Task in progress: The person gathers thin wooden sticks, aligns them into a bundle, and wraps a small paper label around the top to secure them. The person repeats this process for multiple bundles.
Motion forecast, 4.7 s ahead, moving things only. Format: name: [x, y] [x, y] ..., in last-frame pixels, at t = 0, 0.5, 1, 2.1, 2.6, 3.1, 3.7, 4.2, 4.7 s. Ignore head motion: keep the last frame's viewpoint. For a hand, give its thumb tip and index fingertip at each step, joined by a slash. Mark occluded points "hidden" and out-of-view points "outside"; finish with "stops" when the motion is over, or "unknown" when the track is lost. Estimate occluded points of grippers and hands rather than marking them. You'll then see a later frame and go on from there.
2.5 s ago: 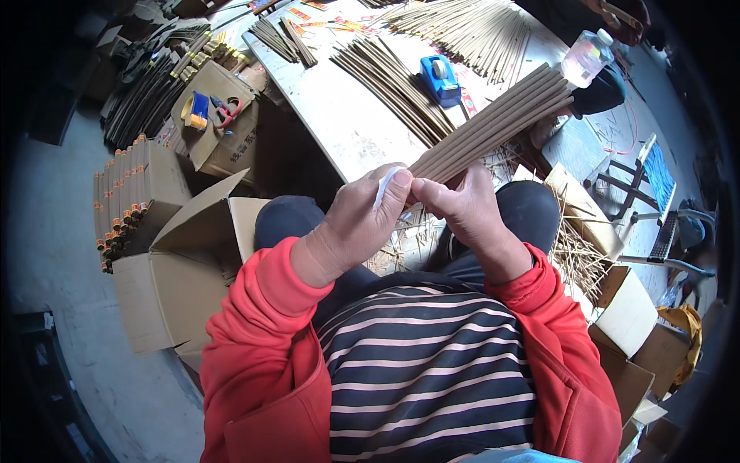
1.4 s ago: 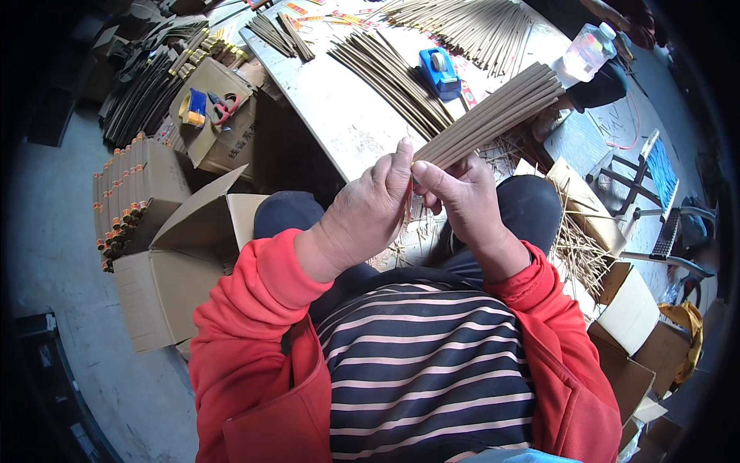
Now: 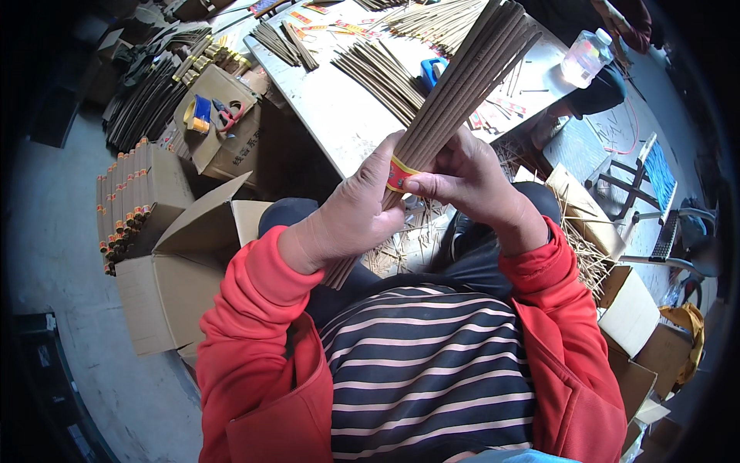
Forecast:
bundle of thin wooden sticks: [430, 130] [436, 109] [367, 84] [360, 79] [356, 82] [361, 84] stops
red and yellow paper label: [401, 176] [404, 163] [372, 118] [365, 101] [361, 101] [363, 102] [365, 103] [367, 103] [362, 110]
left hand: [403, 207]/[406, 132] [398, 166]/[417, 128] [355, 105]/[380, 88] [353, 92]/[374, 100] [349, 93]/[371, 97] [357, 97]/[375, 100] [362, 100]/[380, 100] [353, 98]/[378, 101] [335, 99]/[367, 111]
right hand: [413, 184]/[411, 137] [411, 181]/[416, 113] [444, 75]/[437, 73] [462, 97]/[463, 101] [466, 95]/[466, 100] [370, 111]/[377, 108] [373, 108]/[386, 105] [371, 110]/[387, 95] [362, 111]/[384, 80]

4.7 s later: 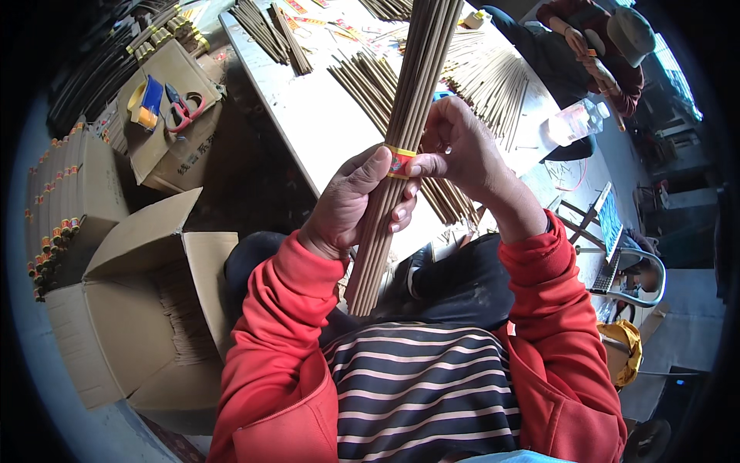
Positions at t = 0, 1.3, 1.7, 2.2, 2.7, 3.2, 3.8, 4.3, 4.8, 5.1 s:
bundle of thin wooden sticks: [405, 137] [403, 143] [400, 143] [409, 135] [468, 171] [434, 262] [427, 272] [430, 281] [440, 265] [427, 268]
red and yellow paper label: [400, 163] [400, 154] [395, 168] [408, 172] hidden hidden hidden [443, 314] [450, 311] [452, 324]
left hand: [373, 143]/[409, 168] [379, 142]/[413, 159] [373, 142]/[429, 153] [385, 157]/[421, 158] [503, 277]/[424, 92] [416, 159]/[362, 68] [413, 152]/[371, 76] [426, 170]/[386, 64] [494, 236]/[315, 52] [464, 192]/[339, 64]
right hand: [404, 168]/[422, 126] [388, 157]/[390, 141] [413, 169]/[393, 145] [432, 137]/[408, 111] [438, 226]/[461, 198] [401, 289]/[426, 255] [390, 296]/[404, 268] [395, 302]/[401, 273] [398, 276]/[408, 249] [390, 274]/[399, 247]

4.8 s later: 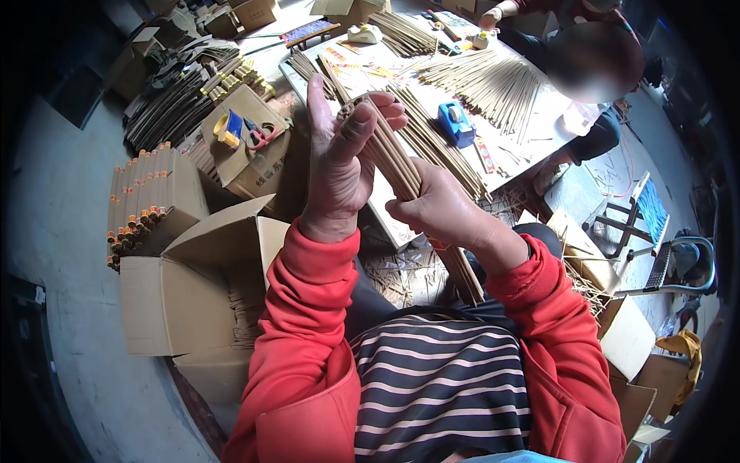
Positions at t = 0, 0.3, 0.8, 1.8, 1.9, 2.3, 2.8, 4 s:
bundle of thin wooden sticks: [409, 185] [405, 192] [400, 201] [415, 170] [402, 168] [420, 120] [407, 105] [395, 112]
left hand: [368, 112]/[323, 80] [375, 113]/[334, 84] [376, 116]/[369, 75] [392, 127]/[363, 89] [420, 129]/[389, 111] [457, 54]/[443, 60] [430, 46]/[429, 50] [413, 60]/[408, 66]
right hand: [391, 206]/[399, 189] [388, 208]/[394, 190] [378, 226]/[384, 209] [395, 187]/[402, 165] [386, 187]/[397, 156] [370, 128]/[397, 97] [362, 103]/[383, 63] [361, 128]/[378, 85]

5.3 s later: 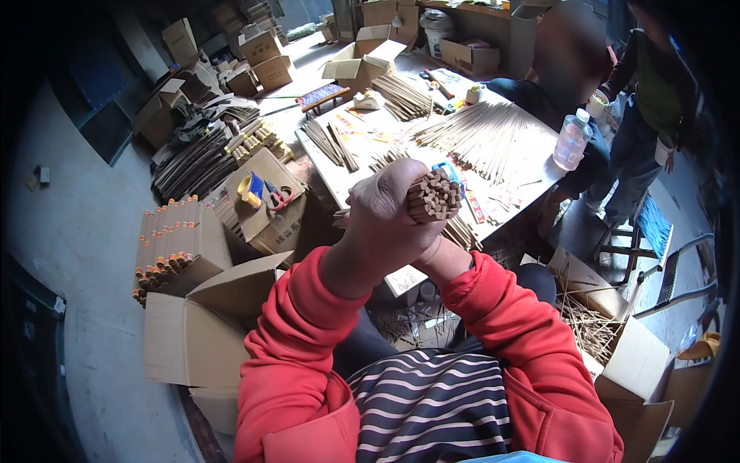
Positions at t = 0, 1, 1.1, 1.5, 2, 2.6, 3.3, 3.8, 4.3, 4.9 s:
bundle of thin wooden sticks: [425, 206] [382, 323] [381, 318] [383, 313] [382, 312] [380, 314] [377, 315] [356, 304] [366, 320] [376, 329]
red and yellow paper label: hidden hidden hidden hidden hidden hidden hidden [344, 332] [353, 348] [360, 351]
red and yellow paper label: hidden hidden hidden [486, 198] [481, 190] [485, 193] [485, 185] [424, 269] [428, 274] [418, 266]
left hand: [444, 196]/[427, 183] [418, 303]/[413, 304] [417, 300]/[412, 301] [416, 297]/[412, 296] [415, 296]/[412, 295] [412, 297]/[409, 296] [411, 297]/[408, 296] [395, 266]/[395, 263] [411, 278]/[409, 273] [424, 289]/[431, 278]
right hand: [350, 228]/[352, 192] [482, 192]/[482, 184] [479, 195]/[481, 185] [482, 189]/[485, 187] [471, 199]/[476, 197] [482, 183]/[483, 194] [484, 177]/[488, 173] [426, 268]/[430, 275] [429, 278]/[429, 281] [420, 267]/[429, 273]

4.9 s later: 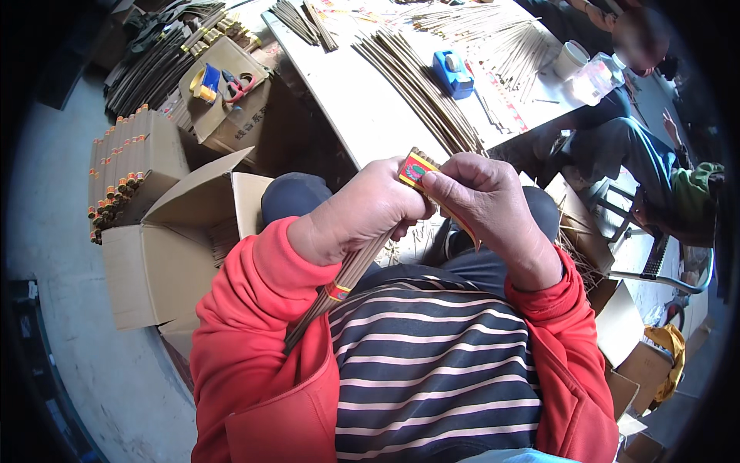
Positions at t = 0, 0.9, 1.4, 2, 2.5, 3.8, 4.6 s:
bundle of thin wooden sticks: [358, 260] [378, 247] [383, 241] [383, 248] [394, 257] [407, 255] [433, 237]
red and yellow paper label: [421, 177] [428, 180] [429, 186] [433, 181] [447, 194] [459, 208] [463, 202]
left hand: [427, 210]/[435, 194] [411, 153]/[436, 194] [408, 156]/[430, 198] [420, 157]/[438, 173] [436, 176]/[438, 164] [456, 180]/[461, 191] [455, 193]/[414, 166]
right hand: [426, 180]/[434, 188] [429, 180]/[444, 203] [427, 197]/[449, 199] [433, 188]/[446, 191] [450, 204]/[444, 204] [458, 239]/[453, 166] [461, 219]/[450, 209]

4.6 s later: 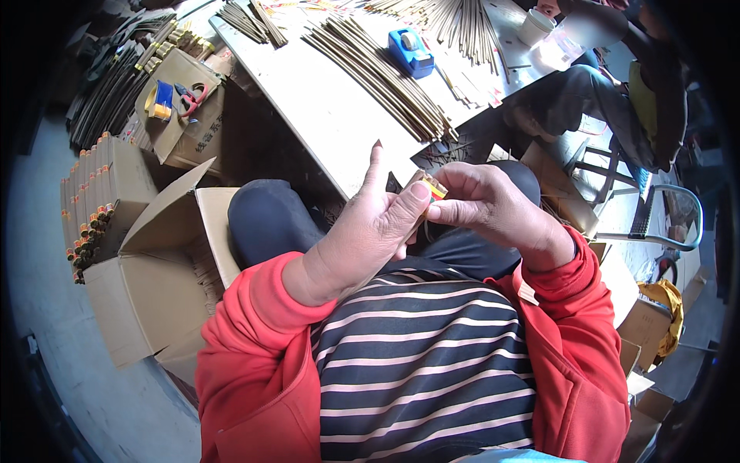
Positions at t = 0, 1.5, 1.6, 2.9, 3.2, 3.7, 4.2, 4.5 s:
bundle of thin wooden sticks: [405, 231] [412, 243] [412, 243] [379, 251] [379, 242] [404, 222] [419, 230] [419, 238]
red and yellow paper label: [432, 191] [427, 194] [427, 195] [421, 196] [414, 186] [423, 187] [432, 195] [431, 195]
left hand: [422, 184]/[376, 156] [439, 195]/[438, 191] [438, 193]/[437, 189] [402, 172]/[420, 206] [400, 168]/[418, 194] [413, 180]/[404, 190] [430, 193]/[423, 208] [442, 199]/[441, 232]
right hand: [431, 211]/[419, 200] [437, 236]/[421, 183] [437, 237]/[420, 183] [424, 212]/[437, 205] [416, 191]/[440, 176] [424, 204]/[428, 209] [441, 217]/[418, 200] [445, 234]/[423, 204]

